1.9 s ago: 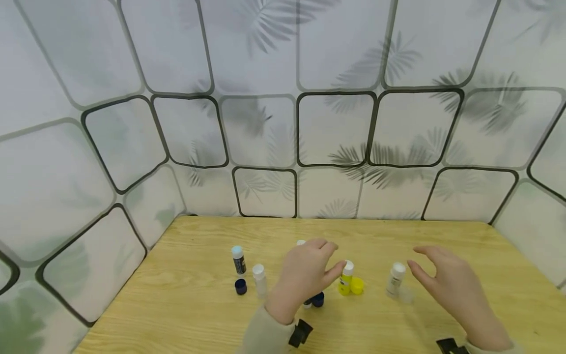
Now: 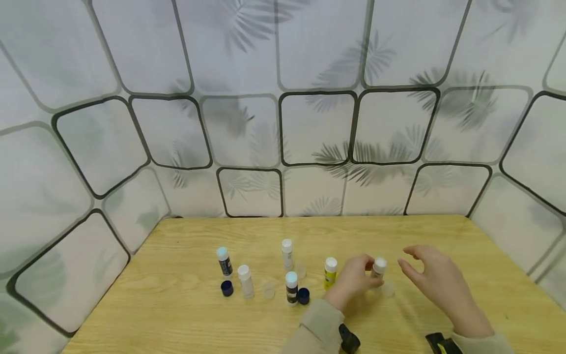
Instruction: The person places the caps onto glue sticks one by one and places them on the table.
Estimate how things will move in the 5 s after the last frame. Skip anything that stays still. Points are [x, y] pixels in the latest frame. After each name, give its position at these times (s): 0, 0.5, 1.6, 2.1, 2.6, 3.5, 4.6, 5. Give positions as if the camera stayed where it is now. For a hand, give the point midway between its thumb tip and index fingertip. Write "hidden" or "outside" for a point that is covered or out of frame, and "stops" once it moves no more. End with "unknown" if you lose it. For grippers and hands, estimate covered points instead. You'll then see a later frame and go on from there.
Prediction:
white glue stick: [378, 271] [378, 272] [330, 263] [309, 262] [303, 259] hidden [303, 259] [303, 259]
clear plastic cap: [387, 289] [387, 289] [387, 289] [387, 289] [387, 289] [386, 283] [379, 264] [368, 259]
left hand: [380, 272] [380, 274] [338, 263] [314, 261] [308, 260] unknown
right hand: [400, 255] [399, 258] [373, 245] [374, 261] [381, 281] [386, 281] [374, 266] [362, 261]

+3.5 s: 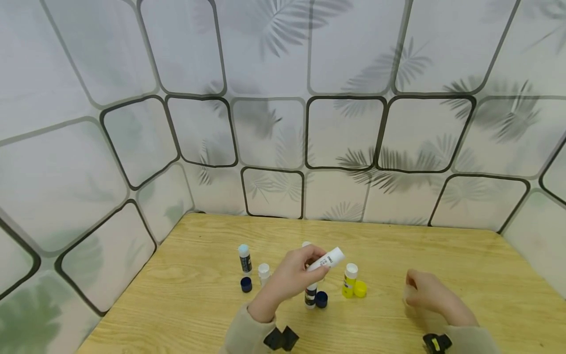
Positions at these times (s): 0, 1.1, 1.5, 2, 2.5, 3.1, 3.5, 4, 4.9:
clear plastic cap: [409, 294] [404, 274] [393, 268] [370, 259] [359, 263] [356, 265] stops
right hand: [408, 293] [396, 276] [385, 270] [365, 262] [354, 266] [350, 268] [351, 268] [349, 269] [353, 263]

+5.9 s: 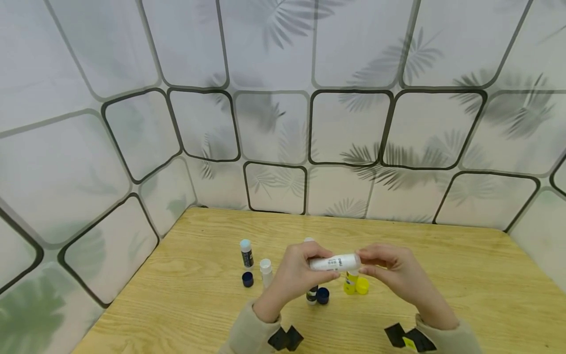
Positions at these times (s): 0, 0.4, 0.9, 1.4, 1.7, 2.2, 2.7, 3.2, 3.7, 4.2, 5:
white glue stick: [333, 264] [335, 260] [346, 272] [345, 271] [342, 269] [343, 268] [367, 265] [394, 259] [402, 256] [404, 258] [403, 266]
clear plastic cap: [355, 261] [357, 256] [356, 256] [353, 254] [348, 251] [351, 251] [378, 246] [404, 243] [409, 242] [410, 246] [408, 253]
left hand: [337, 266] [340, 263] [350, 275] [350, 274] [347, 270] [346, 270] [344, 269] [345, 270] [346, 271] [347, 273] [347, 276]
right hand: [357, 262] [359, 256] [359, 252] [351, 251] [344, 255] [346, 255] [372, 249] [398, 244] [403, 243] [406, 247] [404, 254]

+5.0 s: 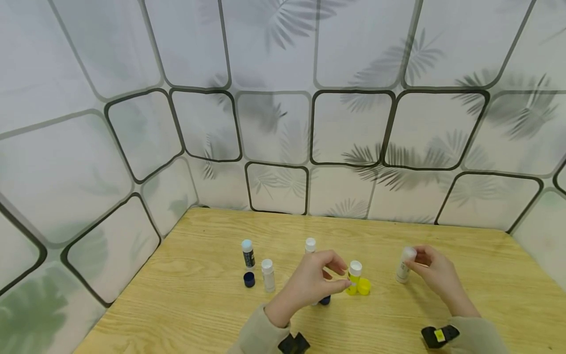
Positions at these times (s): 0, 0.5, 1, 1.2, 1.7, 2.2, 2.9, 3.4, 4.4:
left hand: [349, 276] [350, 276] [350, 278] [350, 278] [351, 280] [351, 279] [350, 278] [351, 278] [357, 252]
right hand: [406, 255] [408, 256] [408, 256] [408, 255] [413, 249] [414, 245] [394, 252] [387, 255] [384, 256]

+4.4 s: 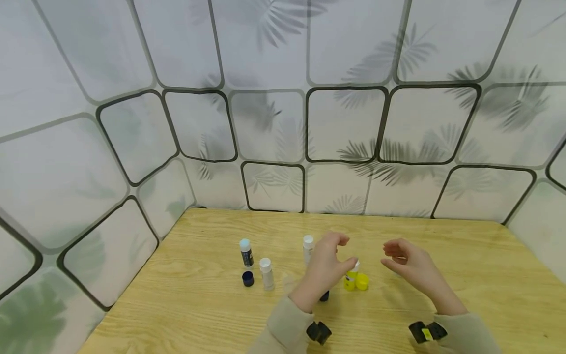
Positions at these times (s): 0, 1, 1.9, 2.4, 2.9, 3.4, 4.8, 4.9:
yellow glue stick: [351, 276] [353, 273] [354, 272] [353, 255] [343, 248] [340, 247] [337, 254] [337, 254]
left hand: [353, 248] [356, 266] [354, 269] [355, 253] [349, 245] [342, 248] [339, 255] [338, 255]

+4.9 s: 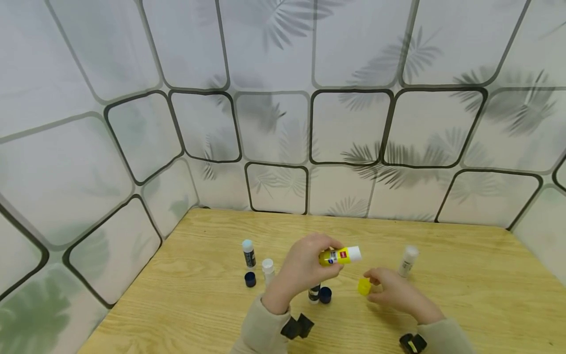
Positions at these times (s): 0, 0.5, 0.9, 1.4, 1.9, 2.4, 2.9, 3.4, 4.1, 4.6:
yellow cap: [364, 286] [367, 295] [367, 296] [368, 281] [371, 257] [368, 259] [368, 258] [364, 258] [359, 259] [358, 260]
right hand: [365, 288] [365, 298] [366, 298] [364, 282] [366, 260] [362, 263] stops

